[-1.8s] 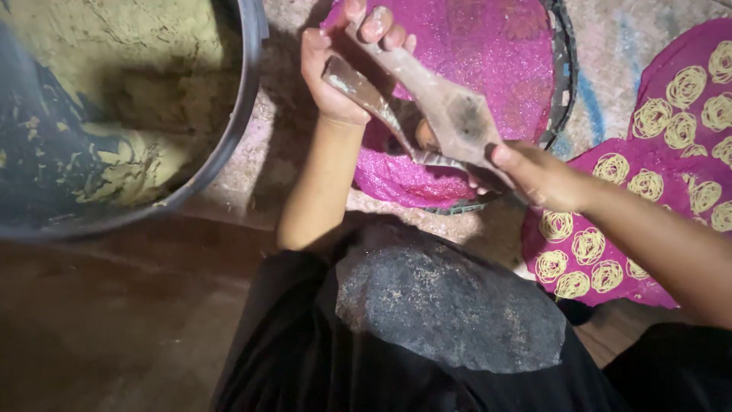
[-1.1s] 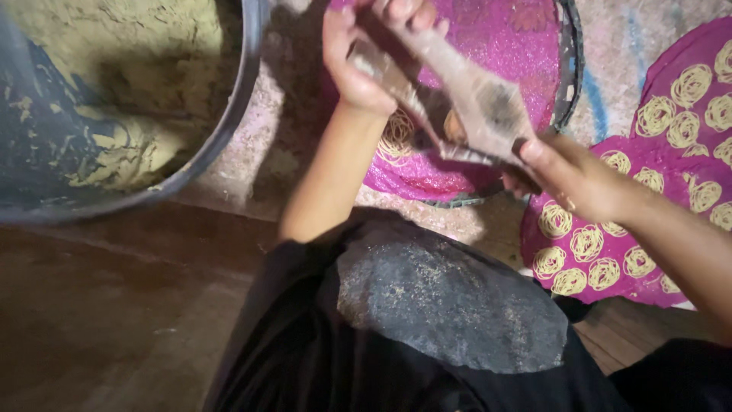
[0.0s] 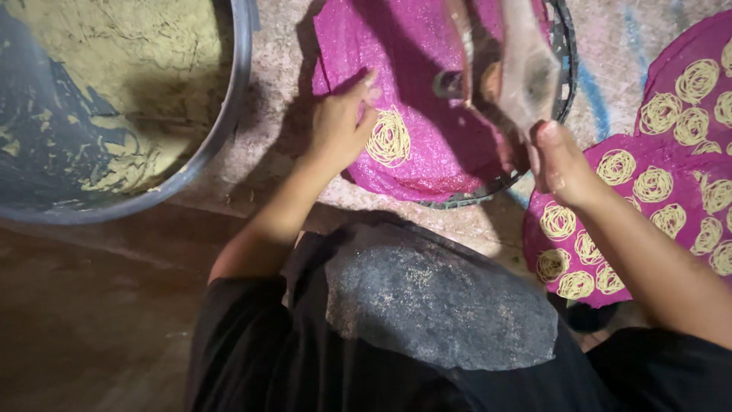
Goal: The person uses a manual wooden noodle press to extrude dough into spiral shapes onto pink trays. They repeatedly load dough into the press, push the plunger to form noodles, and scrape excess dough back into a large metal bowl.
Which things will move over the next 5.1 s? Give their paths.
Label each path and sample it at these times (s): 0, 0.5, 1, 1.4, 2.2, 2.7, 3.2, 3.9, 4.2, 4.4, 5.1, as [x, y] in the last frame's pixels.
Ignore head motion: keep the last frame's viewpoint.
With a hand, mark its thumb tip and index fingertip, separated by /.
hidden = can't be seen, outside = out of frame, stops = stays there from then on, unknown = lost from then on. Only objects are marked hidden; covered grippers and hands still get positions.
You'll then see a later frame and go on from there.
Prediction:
wooden noodle press: [515, 78] [529, 95] [471, 106] [445, 96] [454, 79] [440, 68] [499, 80] [445, 82] [416, 27] [414, 31] outside
round tray with pink sheets: [440, 80] [437, 86] [456, 89] stops
left hand: [371, 102]/[373, 70] [345, 79]/[312, 32] [373, 86]/[346, 34] outside/[352, 14] outside/[362, 15] [363, 74]/[374, 63] [357, 145]/[354, 125] [353, 18]/[377, 23] outside outside outside
right hand: [553, 126]/[516, 159] [583, 145]/[505, 141] [527, 139]/[482, 172] [489, 119]/[484, 149] [498, 108]/[506, 143] [477, 101]/[468, 114] [529, 128]/[482, 128] [497, 105]/[472, 145] [457, 52]/[458, 75] [455, 49]/[465, 81] [459, 16]/[473, 57]

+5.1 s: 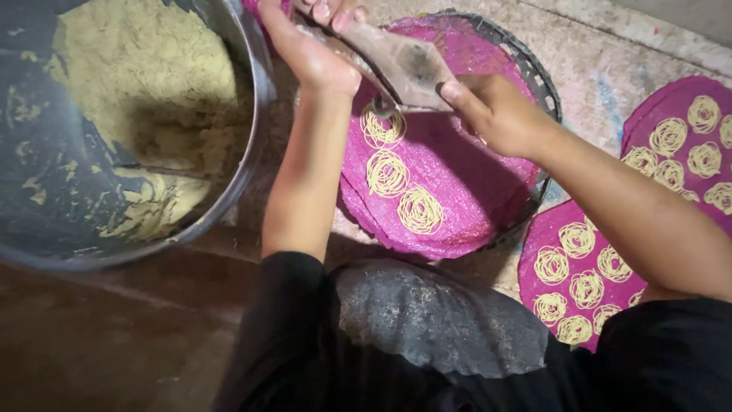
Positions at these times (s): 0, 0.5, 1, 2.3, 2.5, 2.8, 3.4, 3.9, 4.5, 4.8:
wooden noodle press: [406, 69] [439, 76] [460, 53] [455, 88] [452, 97] [447, 87] [482, 197] [442, 224] [377, 297] [374, 342]
left hand: outside/[309, 13] [316, 18]/[372, 16] [378, 61]/[403, 89] unknown
right hand: [449, 86]/[463, 118] [484, 95]/[486, 125] [497, 76]/[493, 113] [495, 114]/[492, 143] [486, 120]/[488, 142] [488, 115]/[475, 141] [460, 217]/[447, 268] [429, 258]/[415, 291] [409, 337]/[444, 293] [423, 369]/[443, 303]

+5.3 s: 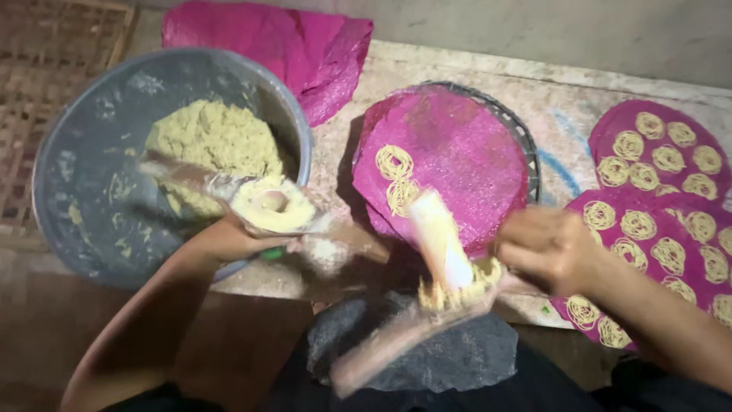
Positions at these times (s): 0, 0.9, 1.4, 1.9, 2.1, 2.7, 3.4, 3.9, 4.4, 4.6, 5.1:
wooden noodle press: [343, 246] [394, 232] [385, 231] [358, 234] [359, 239] [350, 236] [284, 239] [287, 236] [267, 277] [229, 282] [171, 268]
yellow noodle spiral: [401, 197] [401, 197] [401, 197] hidden hidden hidden [401, 203] [408, 167] [445, 153] [461, 147] [399, 176]
yellow noodle spiral: [393, 162] [393, 162] [393, 162] [393, 162] [393, 162] [393, 162] [393, 162] [392, 163] [433, 155] [451, 151] [374, 181]
left hand: [306, 244]/[323, 228] [379, 274]/[402, 265] [373, 275]/[383, 274] [349, 275]/[363, 262] [350, 280]/[361, 258] [343, 279]/[355, 260] [297, 279]/[299, 265] [299, 245]/[287, 226] [254, 264]/[230, 241] [223, 274]/[201, 253] [162, 260]/[130, 240]
right hand: [482, 253]/[497, 251] [471, 255]/[507, 267] [515, 251]/[531, 240] [473, 202]/[482, 185] [444, 252]/[462, 230] [451, 235]/[479, 220] [405, 204]/[410, 194] [397, 163]/[392, 147] [414, 162]/[417, 146] [448, 140]/[450, 130] [393, 182]/[395, 156]

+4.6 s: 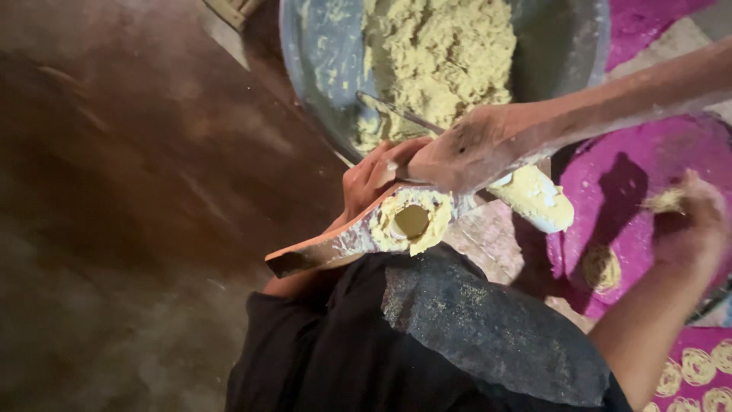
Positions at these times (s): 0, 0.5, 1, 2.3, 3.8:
wooden noodle press: [426, 200] [387, 149] [348, 87] [312, 91] [376, 114]
yellow noodle spiral: [668, 203] [659, 218] hidden hidden hidden
yellow noodle spiral: [663, 203] [638, 205] hidden hidden hidden
dough scraper spoon: [406, 117] [406, 117] [406, 117] [414, 172] [465, 195]
left hand: [423, 187]/[420, 154] [378, 133]/[372, 94] [319, 45]/[317, 13] [312, 72]/[296, 27] [356, 89]/[357, 36]
right hand: [662, 185]/[673, 177] [639, 215]/[670, 193] [535, 81]/[528, 69] [463, 234]/[448, 212] [448, 201]/[446, 185]

